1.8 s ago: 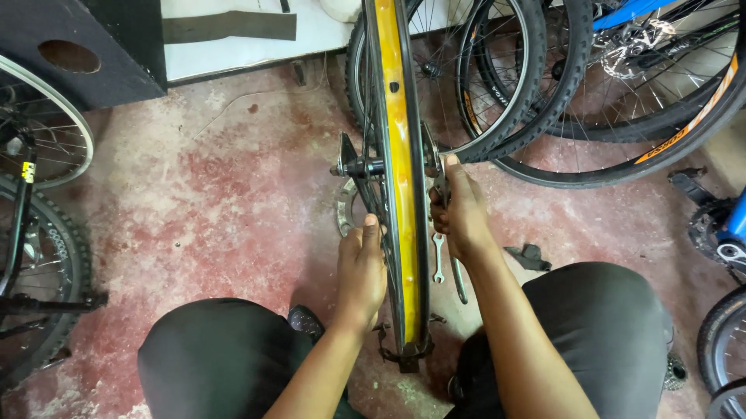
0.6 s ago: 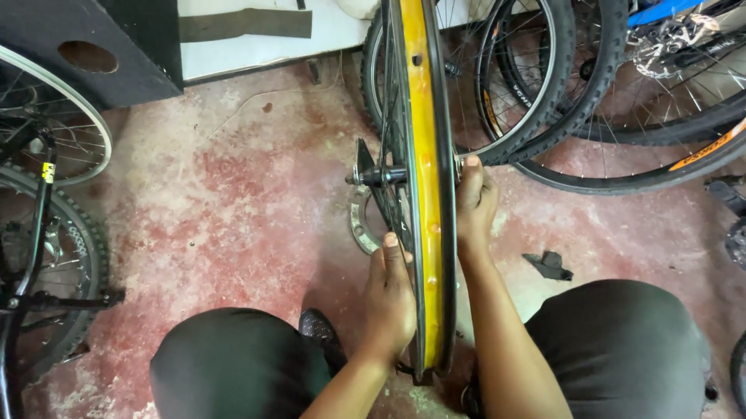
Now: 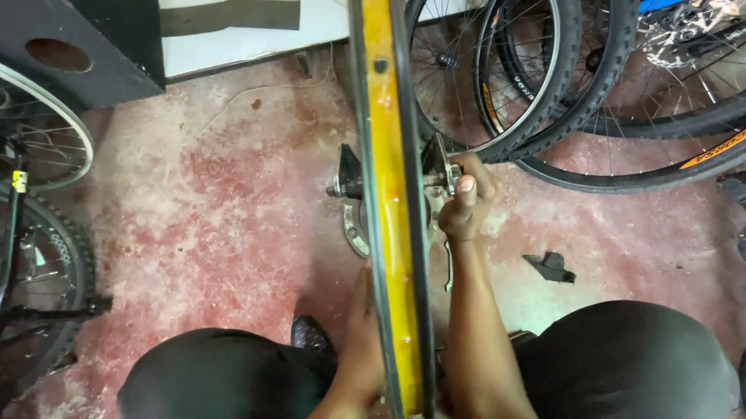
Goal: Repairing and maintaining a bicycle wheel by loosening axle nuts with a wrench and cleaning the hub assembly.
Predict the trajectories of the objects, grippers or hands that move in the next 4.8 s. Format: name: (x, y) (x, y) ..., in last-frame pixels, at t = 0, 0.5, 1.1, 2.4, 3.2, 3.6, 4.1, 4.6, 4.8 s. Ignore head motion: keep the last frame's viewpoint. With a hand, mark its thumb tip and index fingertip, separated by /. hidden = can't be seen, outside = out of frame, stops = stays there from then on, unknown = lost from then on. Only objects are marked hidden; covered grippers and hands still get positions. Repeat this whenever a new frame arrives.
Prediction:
bicycle wheel with yellow rim tape: (390, 184) (400, 180) (424, 170) (437, 157) (400, 172) (378, 180) (404, 191) (413, 192) (410, 191)
metal wheel truing stand: (356, 219) (360, 212) (389, 228) (389, 238) (368, 255) (354, 252) (362, 259) stops
large adjustable wrench: (450, 244) (476, 181) (478, 205) (493, 222) outside (405, 253) (386, 249) (394, 242) (397, 240)
left hand: (395, 288)/(382, 258) (380, 269)/(392, 256) (353, 178)/(370, 191) (350, 171)/(355, 164) (340, 142)/(346, 160) (319, 173)/(335, 198) (376, 249)/(367, 212) (386, 253)/(374, 212) (386, 253)/(374, 211)
right hand: (468, 182)/(444, 170) (497, 163)/(464, 167) (466, 152)/(468, 172) (512, 153)/(520, 143) outside (402, 277)/(415, 252) (377, 261)/(375, 253) (385, 248)/(384, 246) (388, 248)/(391, 244)

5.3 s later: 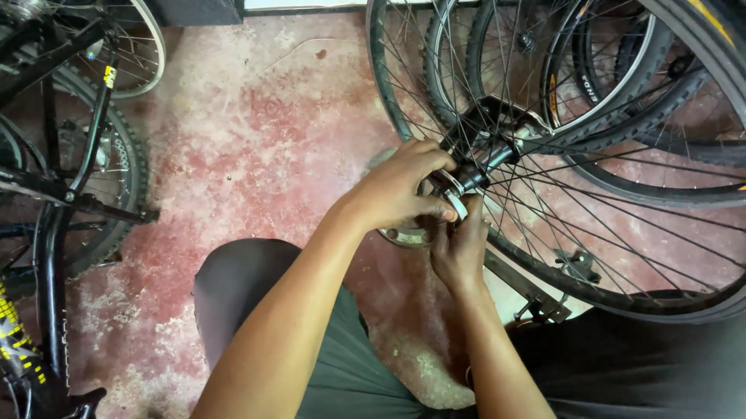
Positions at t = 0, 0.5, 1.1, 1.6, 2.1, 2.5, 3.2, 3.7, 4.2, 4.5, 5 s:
bicycle wheel with yellow rim tape: (497, 158) (497, 156) (472, 145) (472, 145) (472, 145) (472, 145) (472, 145) (460, 141) (468, 142) (474, 143) (466, 142)
metal wheel truing stand: (427, 223) (423, 226) (396, 166) (396, 166) (396, 166) (396, 166) (396, 166) (385, 161) stops
large adjustable wrench: (457, 206) (461, 205) (457, 204) (454, 196) (440, 188) (447, 190) (446, 188) (441, 185) (449, 187) (455, 190) (444, 187)
left hand: (453, 221)/(448, 176) (458, 216)/(443, 156) (470, 216)/(426, 194) (461, 204)/(422, 192) (455, 192)/(411, 182) (462, 191)/(408, 186) (457, 184)/(414, 182) (455, 182)/(417, 178) (458, 192)/(418, 180) (459, 191)/(420, 182) (443, 181)/(412, 182)
right hand: (436, 205)/(447, 208) (441, 207)/(453, 209) (422, 230)/(444, 195) (428, 221)/(447, 185) (439, 194)/(426, 201) (428, 207)/(442, 205) (448, 214)/(444, 220) (423, 217)/(433, 206) (422, 201)/(427, 207) (435, 191)/(429, 195) (455, 192)/(434, 193)

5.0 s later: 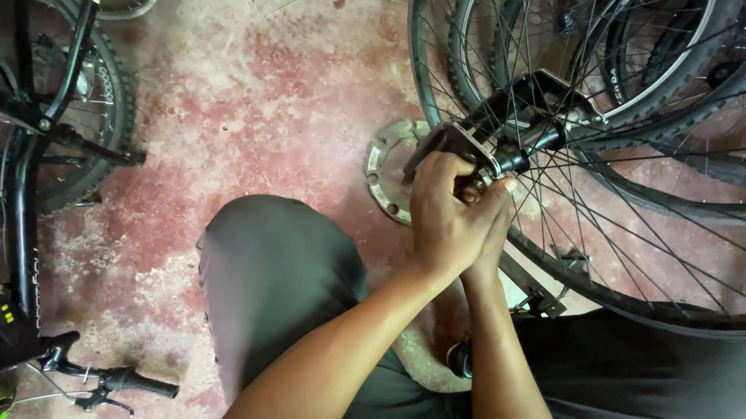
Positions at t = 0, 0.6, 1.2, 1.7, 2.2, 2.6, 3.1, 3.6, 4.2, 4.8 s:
bicycle wheel with yellow rim tape: (535, 141) (535, 126) (528, 113) (529, 112) (525, 124) (527, 121) (547, 124) (553, 132) (543, 121) (553, 128)
metal wheel truing stand: (442, 142) (437, 134) (428, 125) (424, 127) (416, 145) (421, 210) (424, 208) (415, 206) (404, 200) (416, 196)
large adjustable wrench: (485, 182) (492, 175) (483, 157) (481, 153) (507, 166) (499, 169) (513, 231) (522, 254) (572, 247) (594, 269)
left hand: (512, 182)/(473, 175) (508, 158)/(476, 164) (511, 151)/(474, 155) (505, 146)/(473, 153) (492, 151)/(475, 162) (449, 150)/(498, 135) (495, 148)/(496, 140) (496, 142)/(494, 135) (491, 135)/(493, 125) (473, 154)/(500, 119)
right hand: (498, 190)/(471, 186) (461, 180)/(506, 166) (467, 185)/(499, 171) (462, 174)/(493, 175) (488, 174)/(504, 176) (478, 178)/(502, 172) (483, 155)/(478, 205) (501, 152)/(479, 196) (489, 135)/(495, 195) (501, 148)/(511, 214)

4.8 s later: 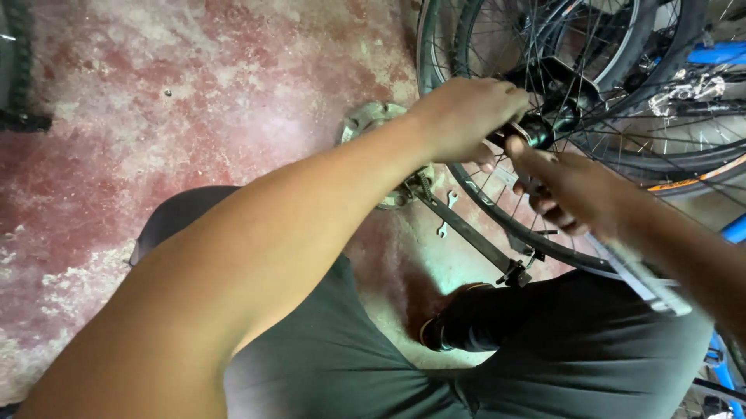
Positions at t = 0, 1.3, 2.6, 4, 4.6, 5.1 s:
bicycle wheel with yellow rim tape: (554, 123) (556, 174) (552, 181) (559, 181) (549, 176) (545, 168)
metal wheel truing stand: (422, 186) (464, 192) (463, 195) (461, 198) (496, 149) (485, 156)
large adjustable wrench: (604, 247) (513, 213) (501, 225) (512, 216) (513, 216) (520, 242)
left hand: (480, 145)/(509, 112) (496, 197)/(505, 180) (497, 213)/(491, 185) (500, 215)/(492, 185) (506, 218)/(496, 189) (534, 224)/(524, 213)
right hand: (519, 138)/(520, 201) (496, 204)/(499, 194) (554, 234)/(487, 211) (533, 188)/(478, 227) (515, 192)/(511, 251) (564, 216)/(499, 230)

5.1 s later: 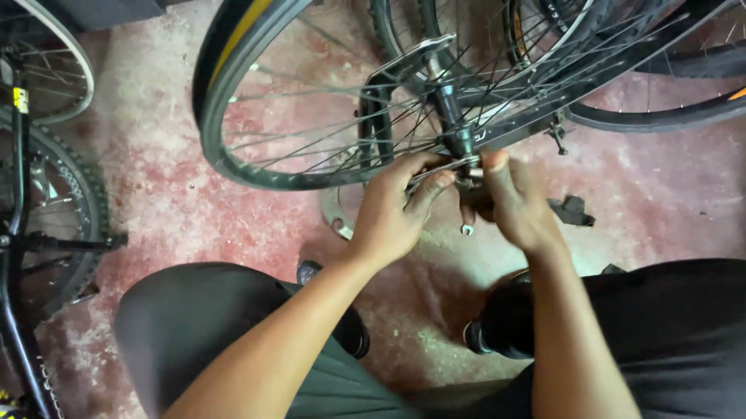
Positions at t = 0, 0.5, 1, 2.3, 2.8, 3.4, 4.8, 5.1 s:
bicycle wheel with yellow rim tape: (449, 107) (471, 110) (478, 123) (448, 131) (447, 136) (449, 133) (447, 142) (442, 140)
metal wheel truing stand: (378, 134) (395, 120) (414, 127) (404, 136) (402, 140) (404, 135) (401, 145) (398, 144)
large adjustable wrench: (478, 192) (489, 263) (465, 223) (437, 229) (431, 228) (441, 222) (429, 225) (422, 239)
left hand: (455, 175)/(452, 165) (472, 183)/(468, 164) (460, 234)/(516, 181) (452, 235)/(468, 218) (438, 238)/(478, 213) (446, 246)/(489, 215) (453, 245)/(492, 219) (439, 239)/(485, 221)
right hand: (500, 144)/(460, 188) (506, 255)/(456, 243) (489, 223)/(448, 234) (470, 223)/(421, 222) (464, 228)/(405, 228) (449, 233)/(398, 228) (457, 234)/(407, 243) (459, 233)/(403, 230)

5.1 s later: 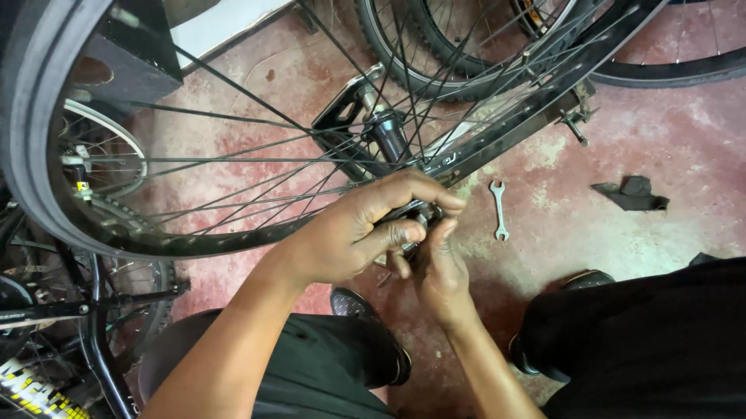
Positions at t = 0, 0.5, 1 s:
large adjustable wrench: (417, 233) (414, 235) (406, 243)
left hand: (418, 231)/(456, 201) (417, 223)/(447, 213) (408, 234)/(439, 217)

